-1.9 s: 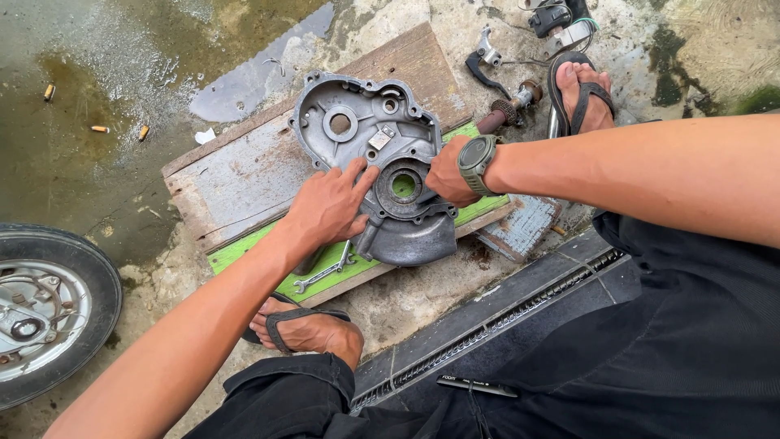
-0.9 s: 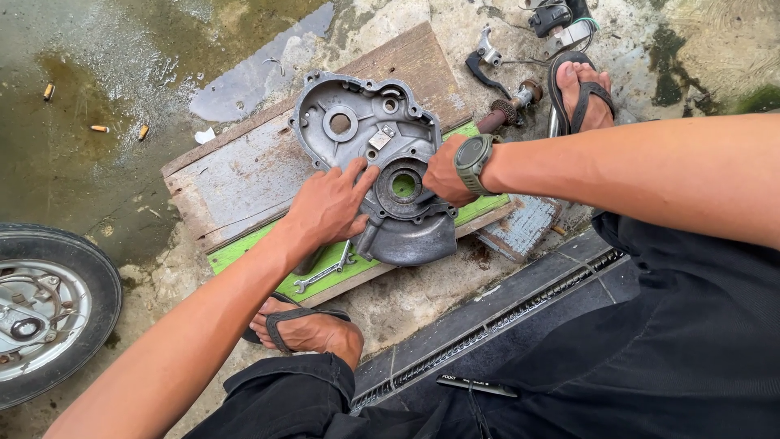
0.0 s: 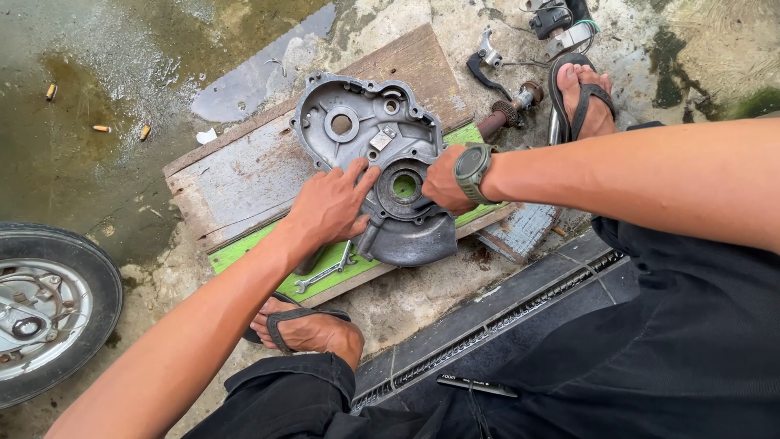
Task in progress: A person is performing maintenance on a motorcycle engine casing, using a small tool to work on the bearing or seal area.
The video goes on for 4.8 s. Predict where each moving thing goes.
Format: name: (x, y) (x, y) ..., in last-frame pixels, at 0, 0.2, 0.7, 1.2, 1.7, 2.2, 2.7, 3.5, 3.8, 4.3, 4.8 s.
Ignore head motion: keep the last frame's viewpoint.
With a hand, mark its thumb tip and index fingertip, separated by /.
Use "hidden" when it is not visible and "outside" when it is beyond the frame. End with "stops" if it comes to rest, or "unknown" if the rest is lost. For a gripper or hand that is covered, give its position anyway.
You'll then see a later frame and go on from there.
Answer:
left hand: (363, 219)/(375, 167) (363, 219)/(375, 167) (364, 219)/(375, 168) (363, 219)/(374, 170) (363, 218)/(374, 170) (364, 218)/(375, 170) (364, 218)/(375, 170) (363, 219)/(375, 170) (364, 220)/(377, 172) (360, 248)/(378, 198) (373, 245)/(384, 203)
right hand: (444, 195)/(455, 191) (445, 185)/(457, 182) (438, 191)/(453, 190) (431, 189)/(433, 181) (433, 189)/(424, 179) (436, 187)/(424, 178) (435, 200)/(433, 189) (431, 197)/(445, 191) (437, 201)/(441, 191) (446, 199)/(459, 201) (444, 212)/(440, 208)

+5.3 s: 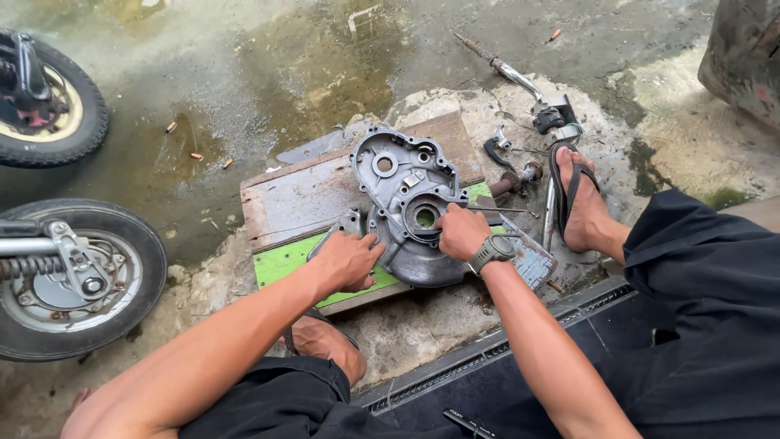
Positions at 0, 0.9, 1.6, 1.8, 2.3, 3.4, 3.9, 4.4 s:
flat dark metal scraper tool: hidden hidden (436, 226) (428, 222) (430, 221) (435, 222) (432, 220) (430, 203)
left hand: (373, 281)/(380, 247) (387, 269)/(389, 238) (356, 253)/(355, 223) (361, 257)/(361, 226) (360, 254)/(358, 222) stops
right hand: (446, 229)/(436, 230) (454, 221)/(446, 221) (450, 224)/(438, 223) (440, 224)/(435, 221) (449, 226)/(434, 217) (456, 224)/(450, 216) (453, 219)/(448, 213) (443, 198)/(447, 195)

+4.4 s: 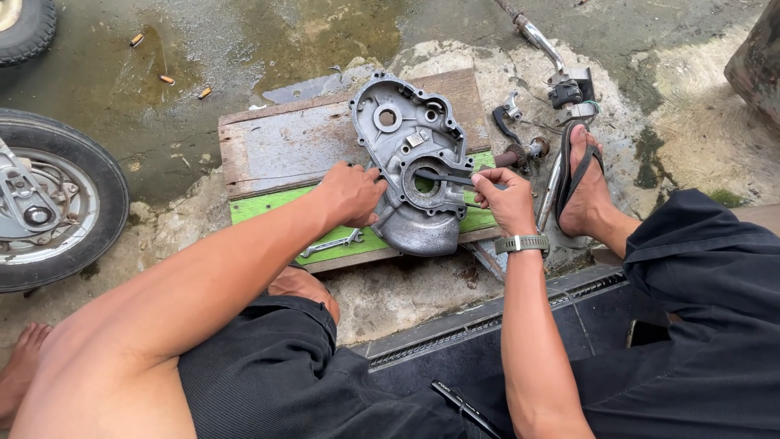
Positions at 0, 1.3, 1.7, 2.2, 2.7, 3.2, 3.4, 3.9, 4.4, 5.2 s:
right hand: (475, 178)/(478, 176) (474, 165)/(463, 171) (469, 170)/(460, 176) (451, 176)/(448, 175) (464, 172)/(459, 170) (470, 172)/(464, 171) (460, 175)/(454, 179) (458, 175)/(450, 182) (460, 175)/(450, 183) (462, 178)/(453, 188)

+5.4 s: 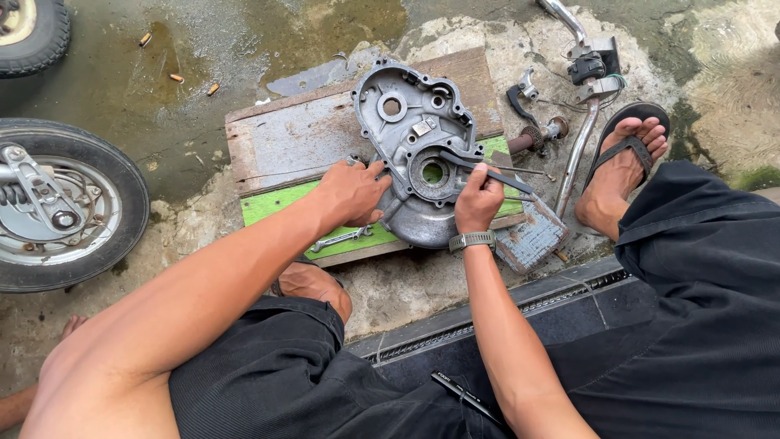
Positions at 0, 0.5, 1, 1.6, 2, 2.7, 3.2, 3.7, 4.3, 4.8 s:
flat dark metal scraper tool: (485, 172) (488, 173) (486, 172) (483, 172) (481, 176) (472, 176) (480, 174) (477, 168) (465, 171) (465, 171)
right hand: (481, 169)/(470, 178) (482, 172)/(472, 174) (479, 174)/(470, 180) (475, 170)/(464, 181) (471, 167)/(463, 176) (460, 166)/(456, 172) (473, 165)/(466, 173) (468, 164)/(459, 175) (452, 164)/(448, 176) (451, 164)/(448, 183)

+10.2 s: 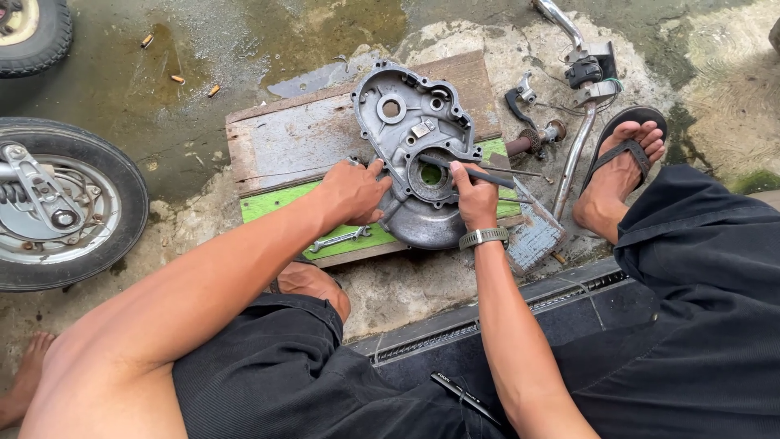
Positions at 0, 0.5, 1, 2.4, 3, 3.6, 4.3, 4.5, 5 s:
flat dark metal scraper tool: (466, 171) (467, 171) (465, 175) (488, 176) (494, 178) stops
right hand: (454, 163)/(449, 174) (455, 162)/(451, 174) (452, 165)/(448, 173) (479, 169)/(470, 170) (484, 170)/(474, 173) (486, 169)/(474, 169) (489, 173)/(476, 177) stops

